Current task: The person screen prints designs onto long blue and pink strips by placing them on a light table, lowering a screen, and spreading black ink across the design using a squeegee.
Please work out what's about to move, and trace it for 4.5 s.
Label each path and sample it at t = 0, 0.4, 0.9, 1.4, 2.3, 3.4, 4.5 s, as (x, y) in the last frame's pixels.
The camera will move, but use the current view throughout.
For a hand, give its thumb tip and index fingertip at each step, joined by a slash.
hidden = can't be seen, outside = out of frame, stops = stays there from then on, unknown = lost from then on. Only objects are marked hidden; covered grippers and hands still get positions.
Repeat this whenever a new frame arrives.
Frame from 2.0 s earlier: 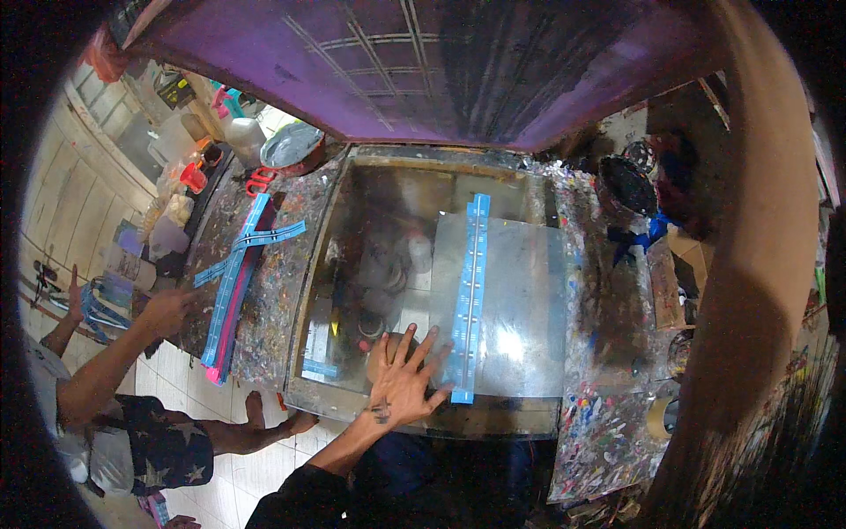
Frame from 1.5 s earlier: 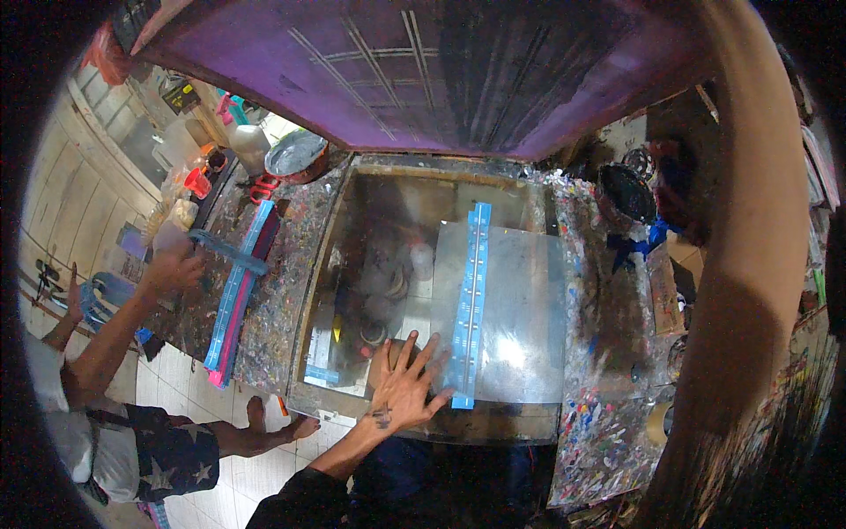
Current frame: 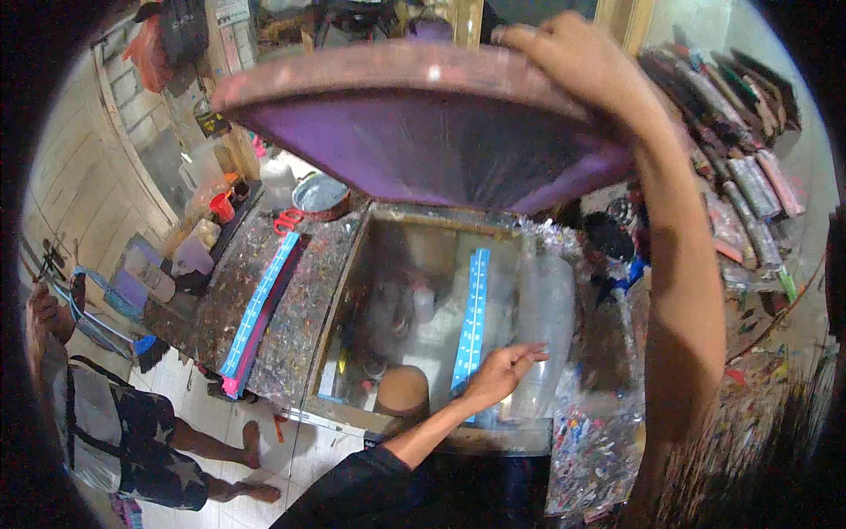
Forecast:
pink-framed purple printing screen: (430, 132) (427, 322) (423, 320) (428, 324) (418, 321) (425, 143) (445, 128)
small squeegee: hidden (469, 387) (460, 280) (482, 268) (460, 415) hidden hidden
transparent film sheet: (539, 331) (599, 328) (599, 328) (599, 328) (599, 328) hidden (509, 341)
blue printed strip: (473, 324) hidden hidden hidden hidden (410, 322) (270, 329)
left hand: (528, 363)/(538, 350) (375, 432)/(375, 409) (390, 451)/(388, 430) (396, 458)/(396, 437) (382, 446)/(368, 423) (365, 333)/(367, 334) (447, 398)/(458, 369)
right hand: (502, 55)/(521, 44) (467, 399)/(481, 380) (466, 291)/(467, 280) (489, 271)/(483, 252) (454, 431)/(472, 401) (523, 65)/(559, 62) (517, 38)/(518, 35)

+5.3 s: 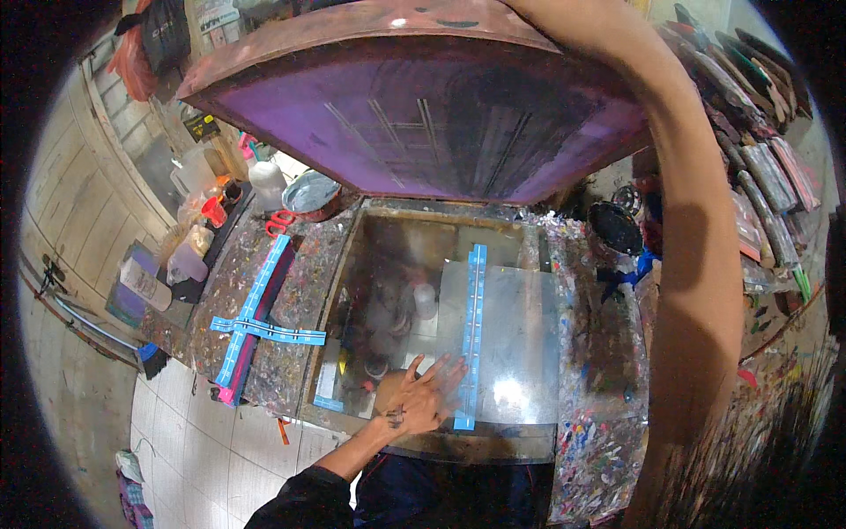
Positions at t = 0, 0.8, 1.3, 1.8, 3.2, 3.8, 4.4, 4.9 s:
pink-framed purple printing screen: (423, 112) (411, 131) (403, 145) (413, 333) (414, 328) (374, 194) (410, 143) (425, 126)
small squeegee: hidden hidden (472, 31) (468, 404) (459, 430) (538, 105) hidden hidden
transparent film sheet: (497, 341) (495, 343) (545, 339) (604, 354) stops
blue printed strip: (472, 336) (472, 336) (472, 336) hidden hidden (496, 331) (467, 339) (297, 322)
left hand: (448, 406)/(460, 369) (426, 397)/(426, 364) (510, 372)/(509, 342) (376, 450)/(371, 434) (378, 457)/(362, 439) (455, 241)/(474, 256) (472, 393)/(475, 370) (252, 285)/(269, 278)

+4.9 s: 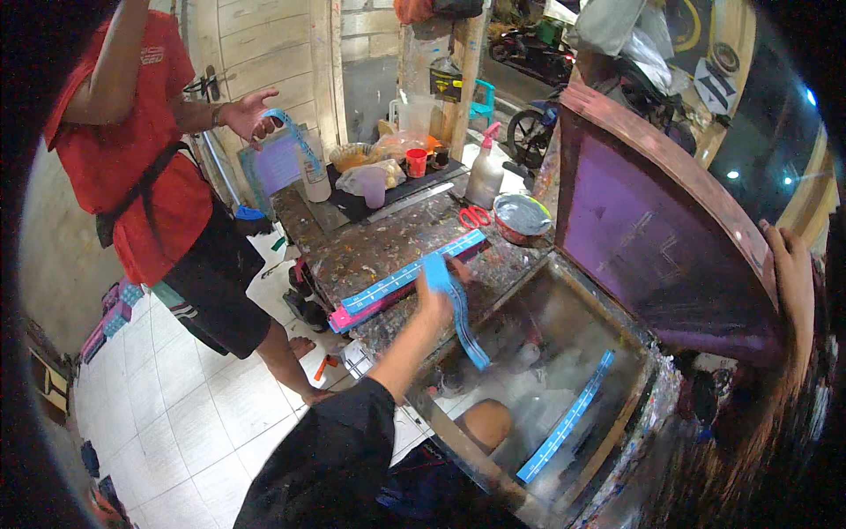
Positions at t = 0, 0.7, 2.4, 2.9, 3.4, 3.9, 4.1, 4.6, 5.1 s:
pink-framed purple printing screen: (661, 245) (658, 242) (676, 261) (670, 265) (663, 269) (656, 273) (592, 371) (543, 395) (538, 397)
small squeegee: hidden hidden hidden hidden hidden hidden (636, 436) (543, 433) (613, 363)
transparent film sheet: (650, 482) (642, 486) (570, 428) (568, 430) (567, 430) (618, 468) (625, 476) (641, 493) (641, 493)
blue printed strip: (456, 311) (412, 260) (412, 260) hidden hidden hidden hidden hidden hidden
left hand: (430, 251)/(448, 257) outside (500, 438)/(521, 410) (502, 446)/(522, 417) (509, 457)/(533, 434) (605, 469)/(632, 436) (529, 410)/(563, 370) (438, 477)/(452, 461) (427, 483)/(436, 466)
right hand: (767, 227)/(769, 238) (754, 236)/(744, 207) (770, 202)/(758, 187) unknown

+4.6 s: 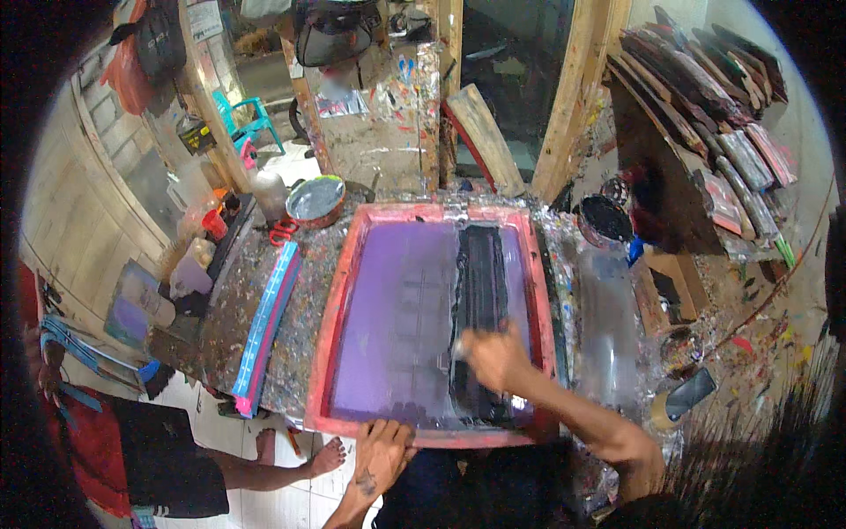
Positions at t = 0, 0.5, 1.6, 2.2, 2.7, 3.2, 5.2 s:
pink-framed purple printing screen: (434, 317) (441, 317) (435, 186) (404, 139) (466, 93) (428, 108) hidden
small squeegee: (464, 346) (482, 237) (537, 103) hidden hidden hidden hidden
blue printed strip: (470, 311) (470, 311) (470, 311) (470, 340) (406, 276) (214, 326) hidden
blue printed strip: (262, 317) (262, 317) (262, 317) (262, 317) (262, 317) (262, 317) (487, 340)
left hand: (416, 449)/(412, 430) (419, 459)/(413, 440) (448, 380)/(446, 367) (460, 410)/(464, 403) (319, 253)/(321, 245) (188, 362)/(186, 357) (495, 426)/(488, 388)
right hand: (477, 355)/(473, 339) (487, 245)/(488, 234) (538, 139)/(509, 103) (551, 30)/(517, 11) (567, 3)/(566, 11) (549, 1)/(582, 25) unknown

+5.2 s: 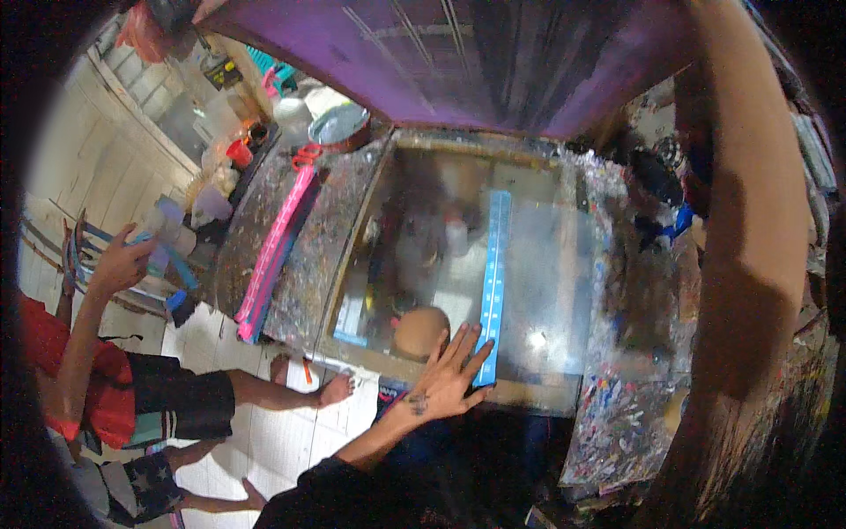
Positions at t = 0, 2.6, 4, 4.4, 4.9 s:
small squeegee: hidden hidden (510, 202) (508, 178) (501, 276)
transparent film sheet: (542, 284) (530, 281) (647, 297) stops
blue printed strip: (494, 287) (504, 269) hidden hidden hidden
left hand: (490, 384)/(490, 341) (467, 332)/(473, 293) (415, 402)/(411, 383) (412, 408)/(408, 386) (407, 406)/(407, 381)

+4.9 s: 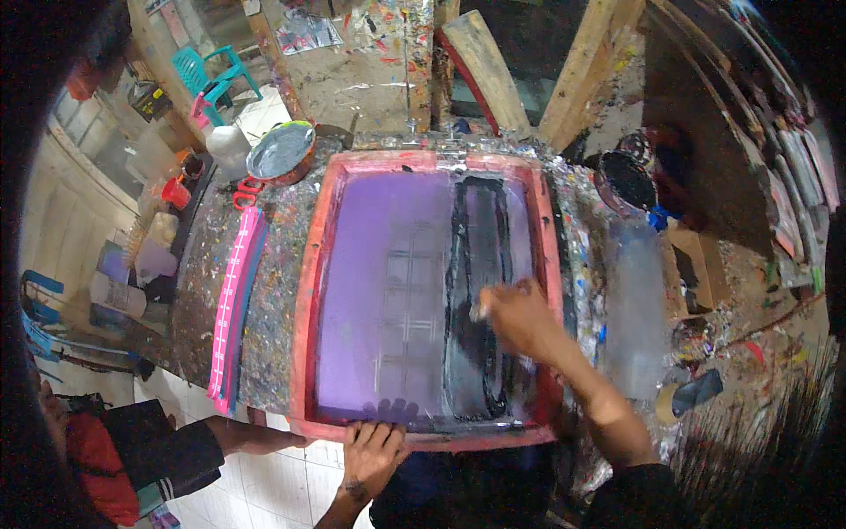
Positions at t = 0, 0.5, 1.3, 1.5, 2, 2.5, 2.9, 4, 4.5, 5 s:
pink-framed purple printing screen: (430, 291) (423, 323) (393, 207) (402, 113) (404, 73) (431, 33) (440, 41) (429, 24) (425, 25) (466, 52)
small squeegee: (482, 307) (497, 416) (628, 89) (654, 27) hidden hidden hidden hidden hidden hidden
transparent film sheet: (634, 307) (634, 307) (634, 307) (634, 307) (634, 307) (634, 307) (618, 307) (511, 302) stops
blue printed strip: hidden hidden (539, 243) (457, 278) (271, 325) (271, 325) (271, 325) hidden hidden hidden
left hand: (407, 451)/(402, 429) (397, 451)/(376, 423) (503, 223)/(513, 231) (427, 302)/(430, 304) (116, 438)/(97, 401) (526, 393)/(520, 364) (587, 405)/(592, 375) (465, 374)/(473, 331) (467, 377)/(473, 331) (443, 354)/(440, 318)
right hand: (501, 318)/(488, 302) (484, 422)/(515, 404) (595, 66)/(656, 112) (618, 8)/(653, 39) outside outside outside outside outside unknown

